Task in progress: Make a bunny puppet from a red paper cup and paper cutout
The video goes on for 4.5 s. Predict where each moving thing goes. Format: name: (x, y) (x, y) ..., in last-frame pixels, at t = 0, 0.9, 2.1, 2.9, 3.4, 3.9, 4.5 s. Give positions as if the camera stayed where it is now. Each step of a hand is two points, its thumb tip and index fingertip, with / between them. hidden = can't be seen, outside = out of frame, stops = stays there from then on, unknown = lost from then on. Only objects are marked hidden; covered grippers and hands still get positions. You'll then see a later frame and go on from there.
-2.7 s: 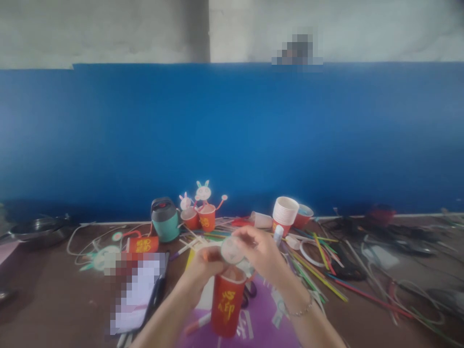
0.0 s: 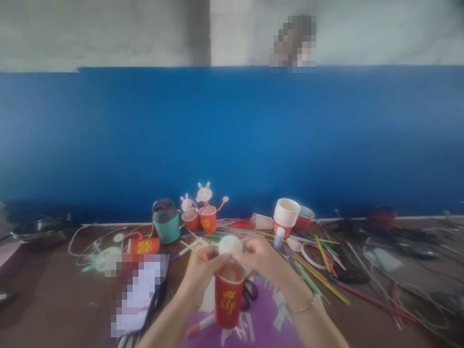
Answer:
red paper cup with straw arms: (229, 298) (228, 294) (225, 281) (225, 281) (230, 267) (224, 258) (227, 271)
round white paper bunny face: (231, 246) (229, 245) (220, 238) (216, 240) (230, 224) (223, 218) (221, 228)
left hand: (232, 253)/(231, 256) (230, 251)/(228, 258) (224, 246)/(216, 231) (222, 244)/(223, 240) (237, 259)/(231, 237) (230, 254)/(229, 236) (206, 231)/(223, 233)
right hand: (234, 255)/(233, 260) (234, 251)/(231, 254) (227, 246)/(225, 249) (222, 251)/(220, 253) (235, 234)/(228, 238) (239, 232)/(235, 233) (236, 233)/(233, 236)

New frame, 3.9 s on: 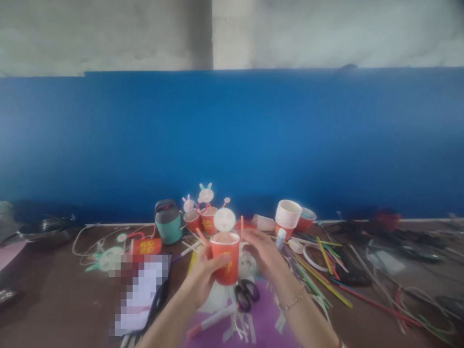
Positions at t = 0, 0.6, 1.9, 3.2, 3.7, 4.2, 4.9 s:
red paper cup with straw arms: (225, 259) (229, 272) (216, 266) (218, 284) stops
round white paper bunny face: (225, 219) (223, 229) (206, 228) (212, 250) hidden hidden hidden
green and white paper bunny ear: hidden hidden hidden hidden (232, 254) (223, 245) (221, 246)
left hand: (232, 255)/(231, 237) (208, 231)/(225, 234) (206, 234)/(202, 233) (207, 246)/(203, 228) (233, 267)/(233, 259) (227, 249)/(226, 245) (224, 245)/(219, 252)
right hand: (241, 233)/(237, 234) (238, 234)/(234, 238) (247, 225)/(235, 236) (243, 259)/(238, 262) (234, 259)/(234, 252) unknown

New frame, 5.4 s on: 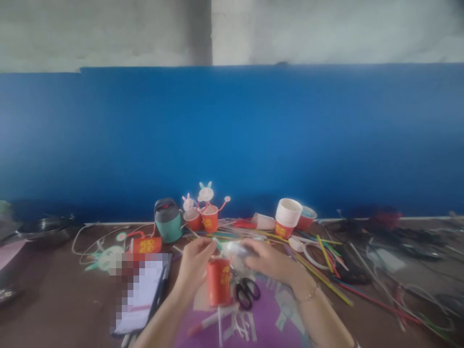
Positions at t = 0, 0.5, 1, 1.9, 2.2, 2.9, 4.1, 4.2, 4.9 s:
white glue stick: (240, 250) (230, 250) (229, 251) (228, 250) (227, 251) (226, 251) (282, 238) (284, 237) (284, 241)
green and white paper bunny ear: (218, 246) (217, 243) (216, 243) (215, 242) (215, 241) (214, 240) (217, 242) (217, 243) (229, 251)
left hand: (218, 240)/(219, 247) (219, 242)/(219, 247) (217, 240)/(218, 246) (216, 241)/(217, 247) (216, 241)/(217, 247) (214, 239)/(215, 245) (217, 239)/(217, 242) (217, 238)/(217, 243) (228, 248)/(230, 252)
right hand: (247, 256)/(238, 249) (228, 257)/(231, 256) (227, 252)/(232, 255) (224, 250)/(226, 254) stops

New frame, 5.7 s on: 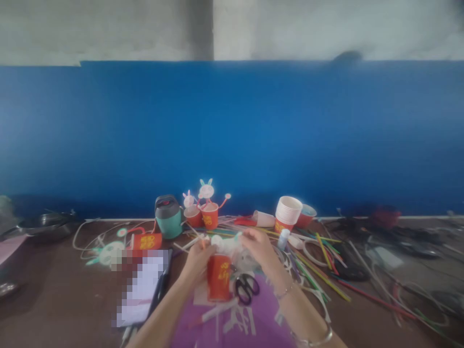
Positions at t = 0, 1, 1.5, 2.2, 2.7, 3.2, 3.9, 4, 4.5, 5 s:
red paper cup with straw arms: hidden (225, 301) (225, 302) (225, 303) (225, 301) (225, 304) (222, 291) (218, 286) (215, 275) (219, 276)
round white paper bunny face: hidden (240, 256) (239, 256) (240, 258) (239, 257) (240, 259) (232, 247) (224, 242) (212, 242) (215, 242)
green and white paper bunny ear: (238, 237) (240, 237) (240, 238) (241, 238) (240, 236) (241, 240) (230, 231) (223, 226) (211, 229) (215, 229)
right hand: (239, 236)/(240, 240) (241, 236)/(242, 237) (242, 237)/(242, 238) (241, 243)/(240, 241) (238, 241)/(234, 234) (241, 247)/(234, 231) (244, 230)/(239, 229) (247, 231)/(241, 233) (243, 274)/(236, 274) (237, 276)/(236, 276)

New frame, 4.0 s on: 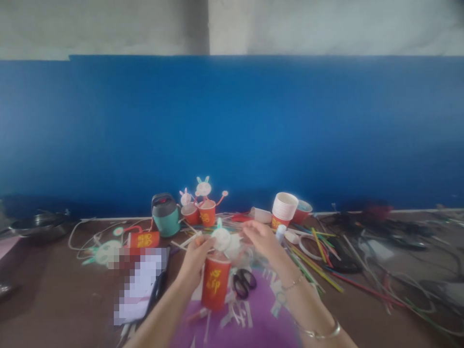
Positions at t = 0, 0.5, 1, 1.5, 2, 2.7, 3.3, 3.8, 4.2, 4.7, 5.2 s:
red paper cup with straw arms: (215, 282) (212, 271) (216, 272) stops
round white paper bunny face: (221, 239) (210, 239) (214, 240) stops
white glue stick: (281, 234) (281, 234) (281, 234) (281, 234) (281, 234) (281, 234) (281, 234) (281, 232) (261, 224) (232, 242) (232, 243)
green and white paper bunny ear: (220, 223) (208, 227) (212, 226) (212, 226) (212, 226) (212, 226) (212, 226) hidden hidden hidden hidden
green and white paper bunny ear: hidden hidden hidden hidden (224, 232) (222, 232) (226, 242) (216, 232) stops
left hand: (219, 239)/(214, 244) (206, 235)/(197, 227) (202, 229)/(199, 221) (198, 228)/(200, 222) (215, 237)/(217, 229) (215, 237)/(218, 230) (226, 251)/(230, 251) (217, 237)/(216, 242) (215, 235)/(215, 241) (217, 238)/(218, 241) (219, 237)/(219, 243)
right hand: (244, 227)/(238, 229) (240, 269)/(233, 270) (234, 271)/(233, 271) (238, 267)/(234, 270) (227, 237)/(226, 239) (231, 236)/(229, 239) (228, 245)/(231, 239) (277, 232)/(284, 227) (255, 229)/(256, 229) (225, 247)/(221, 241) (224, 248)/(220, 240)

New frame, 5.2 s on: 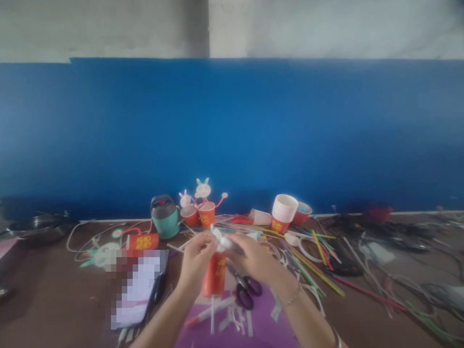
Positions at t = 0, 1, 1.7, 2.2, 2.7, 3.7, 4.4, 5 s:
white glue stick: (231, 246) (232, 244) (230, 243) (231, 245) (236, 244) (235, 237) (228, 244) (228, 243)
right hand: (224, 250)/(219, 242) (228, 248)/(224, 239) (227, 249)/(221, 240) (226, 248)/(228, 245) (231, 247)/(231, 243) (235, 243)/(233, 234) (226, 252)/(225, 246) (226, 250)/(226, 239)

